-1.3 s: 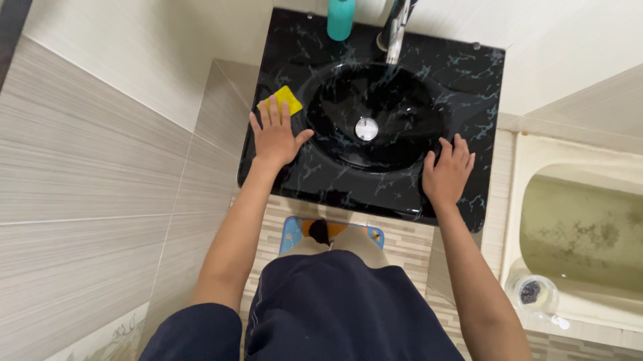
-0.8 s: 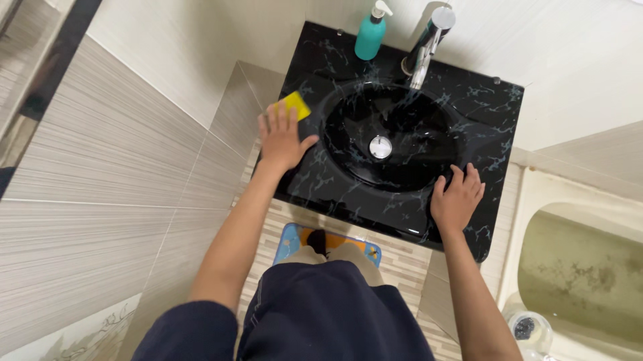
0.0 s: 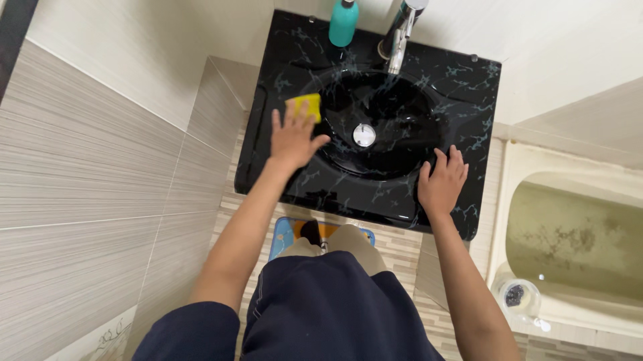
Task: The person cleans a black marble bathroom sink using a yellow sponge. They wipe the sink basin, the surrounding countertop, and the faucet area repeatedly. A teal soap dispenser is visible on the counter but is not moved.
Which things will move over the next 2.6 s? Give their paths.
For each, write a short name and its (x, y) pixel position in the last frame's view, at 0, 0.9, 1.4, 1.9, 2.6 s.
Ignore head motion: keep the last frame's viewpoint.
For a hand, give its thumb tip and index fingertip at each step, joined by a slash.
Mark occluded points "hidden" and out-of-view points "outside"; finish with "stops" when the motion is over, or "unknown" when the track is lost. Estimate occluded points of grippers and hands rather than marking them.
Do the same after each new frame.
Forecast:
yellow sponge: (305, 108) (355, 154) (359, 158) (392, 110) (406, 119)
chrome faucet lever handle: (413, 10) outside (406, 2) stops
left hand: (328, 141)/(311, 118) (370, 172)/(356, 155) (346, 156)/(351, 151) (368, 100)/(369, 94) (392, 70)/(393, 71)
right hand: (427, 164)/(438, 151) (413, 17)/(395, 29) (418, 41)/(407, 42) (386, 112)/(392, 115) (408, 122)/(410, 126)

